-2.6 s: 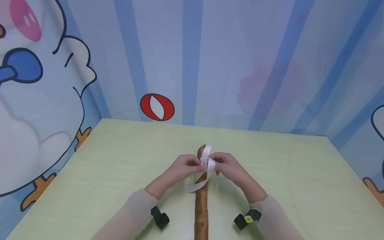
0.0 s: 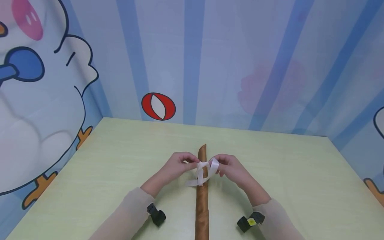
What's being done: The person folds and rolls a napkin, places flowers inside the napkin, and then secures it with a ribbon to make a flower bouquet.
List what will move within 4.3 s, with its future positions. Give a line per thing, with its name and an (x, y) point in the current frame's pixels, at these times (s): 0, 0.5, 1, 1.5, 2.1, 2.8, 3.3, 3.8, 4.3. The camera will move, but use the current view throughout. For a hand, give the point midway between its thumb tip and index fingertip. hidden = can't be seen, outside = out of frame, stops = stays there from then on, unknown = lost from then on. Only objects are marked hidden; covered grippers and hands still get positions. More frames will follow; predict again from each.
white satin ribbon: (204, 166) (204, 165) (203, 165) (204, 165) (204, 169) (205, 174) (205, 176) stops
left hand: (198, 161) (194, 158) (190, 159) (187, 160) (181, 162) (175, 165) (171, 166) (169, 167) (168, 167)
right hand: (210, 160) (214, 161) (220, 159) (226, 161) (233, 166) (238, 173) (240, 176) (242, 179) (243, 182)

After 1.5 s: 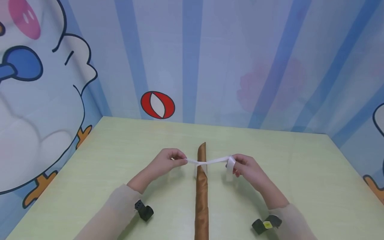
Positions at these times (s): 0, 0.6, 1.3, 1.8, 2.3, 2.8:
white satin ribbon: (204, 163) (204, 167) (205, 173) (204, 175) stops
left hand: (187, 158) (181, 161) (174, 163) (171, 165) (169, 165) (168, 165)
right hand: (225, 159) (233, 164) (237, 171) (239, 174) (241, 177) (242, 180)

